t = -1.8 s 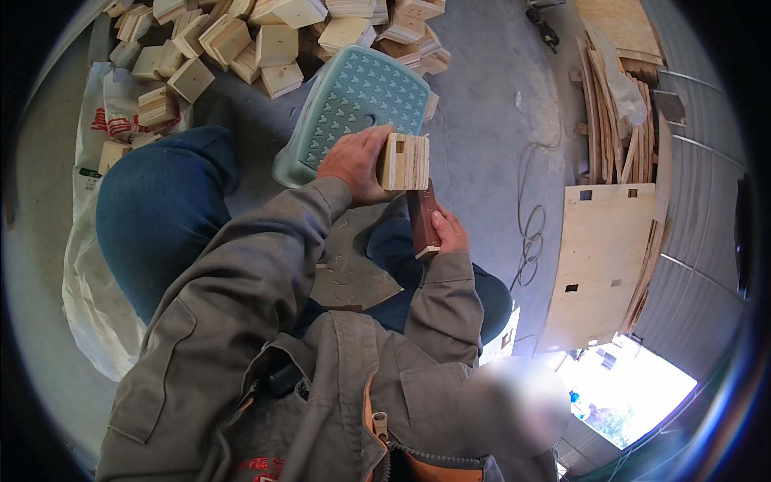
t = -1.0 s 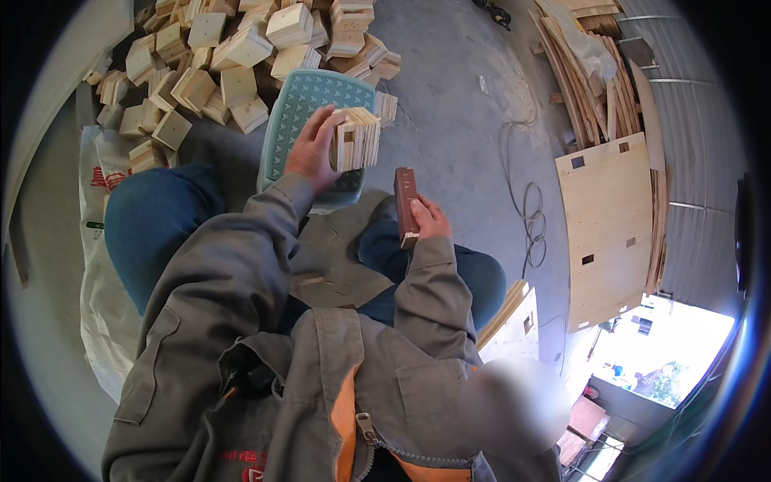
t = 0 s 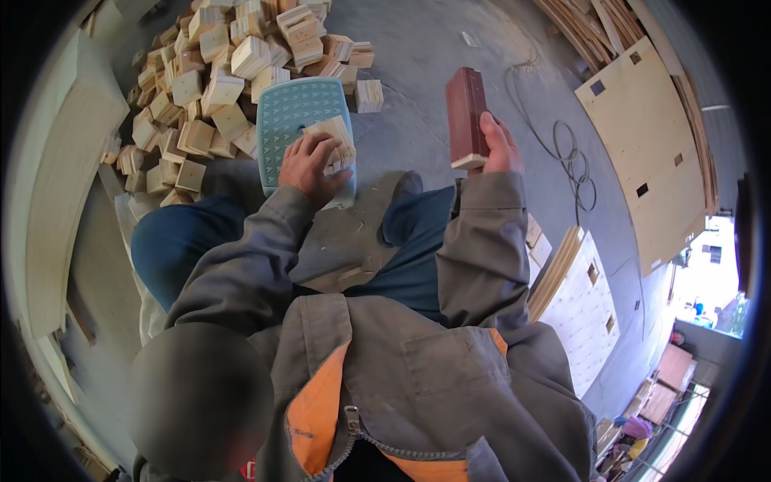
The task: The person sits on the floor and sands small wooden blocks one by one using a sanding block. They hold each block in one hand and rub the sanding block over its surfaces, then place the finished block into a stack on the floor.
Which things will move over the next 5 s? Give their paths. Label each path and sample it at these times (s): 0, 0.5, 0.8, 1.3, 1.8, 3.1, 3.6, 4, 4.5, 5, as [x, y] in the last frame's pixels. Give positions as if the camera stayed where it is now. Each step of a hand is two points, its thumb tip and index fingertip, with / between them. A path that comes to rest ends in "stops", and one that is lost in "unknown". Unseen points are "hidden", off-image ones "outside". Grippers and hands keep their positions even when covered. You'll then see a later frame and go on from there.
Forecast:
layered wooden block: [331, 145] [334, 147] [335, 148] [330, 145] [334, 144] [339, 141] [339, 142] [345, 133] [337, 144] [345, 135]
reddish-brown sanding block: [466, 117] [480, 122] [481, 124] [441, 129] [348, 154] [317, 139] [322, 123] [302, 154] [300, 106] [316, 169]
left hand: [344, 174]/[338, 143] [345, 143]/[337, 142] [336, 136]/[330, 138] [323, 186]/[299, 133] [339, 177]/[307, 128] [341, 164]/[319, 127] [340, 165]/[320, 129] [347, 163]/[323, 128] [344, 166]/[321, 129] [350, 161]/[317, 124]
right hand: [481, 114]/[474, 108] [464, 111]/[455, 107] [463, 114]/[455, 109] [433, 128]/[436, 120] [365, 184]/[376, 146] [356, 171]/[355, 137] [357, 154]/[361, 120] [349, 185]/[341, 152] [336, 133]/[335, 102] [362, 205]/[356, 168]

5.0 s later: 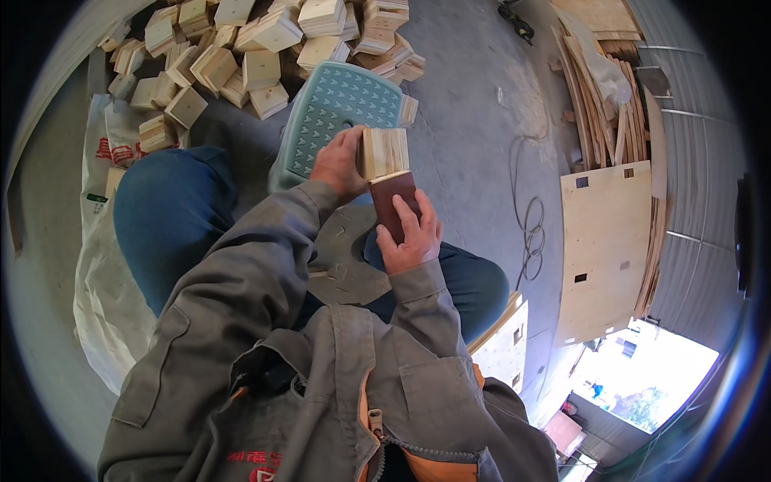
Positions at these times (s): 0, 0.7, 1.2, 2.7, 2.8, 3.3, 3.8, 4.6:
layered wooden block: [385, 153] [383, 153] [370, 153] [238, 92] [250, 98] [345, 168] [356, 194] [364, 225]
reddish-brown sanding block: [395, 206] [397, 202] [395, 156] [360, 166] [353, 158] stops
left hand: [378, 180]/[364, 127] [378, 178]/[362, 126] [372, 175]/[363, 126] [238, 103]/[236, 103] [245, 113]/[242, 111] [336, 179]/[340, 151] [339, 224]/[352, 158] [343, 227]/[380, 207]
right hand: [382, 232]/[395, 199] [385, 232]/[401, 199] [382, 181]/[397, 149] [355, 180]/[380, 159] [354, 175]/[381, 155] [381, 197]/[404, 167] [397, 203]/[399, 174] [359, 227]/[377, 186]

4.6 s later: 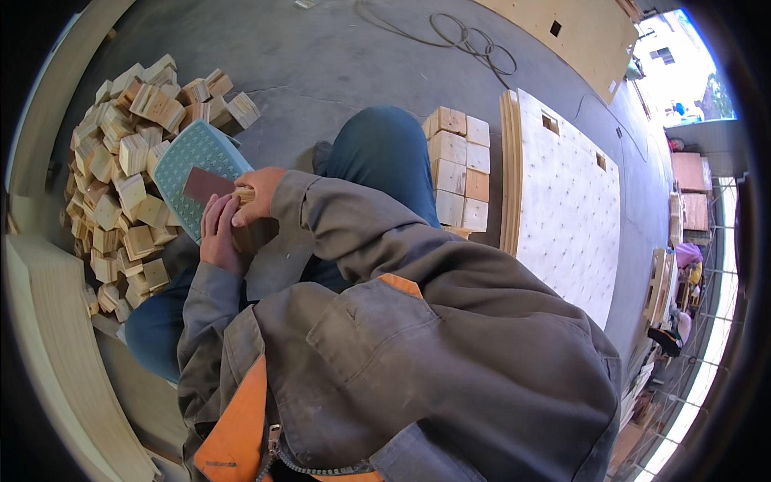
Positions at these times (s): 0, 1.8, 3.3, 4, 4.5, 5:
layered wooden block: [251, 214] [469, 249] [467, 247] [463, 246] [471, 245] [471, 245]
left hand: [245, 231]/[233, 198] [243, 229]/[234, 199] [257, 242]/[247, 215] [257, 239]/[248, 216] [257, 241]/[247, 215] [267, 237]/[263, 216]
right hand: [238, 223]/[240, 182] [471, 261]/[468, 245] [469, 251]/[468, 244] [467, 248]/[465, 248] [474, 230]/[483, 230] [354, 233]/[359, 220]

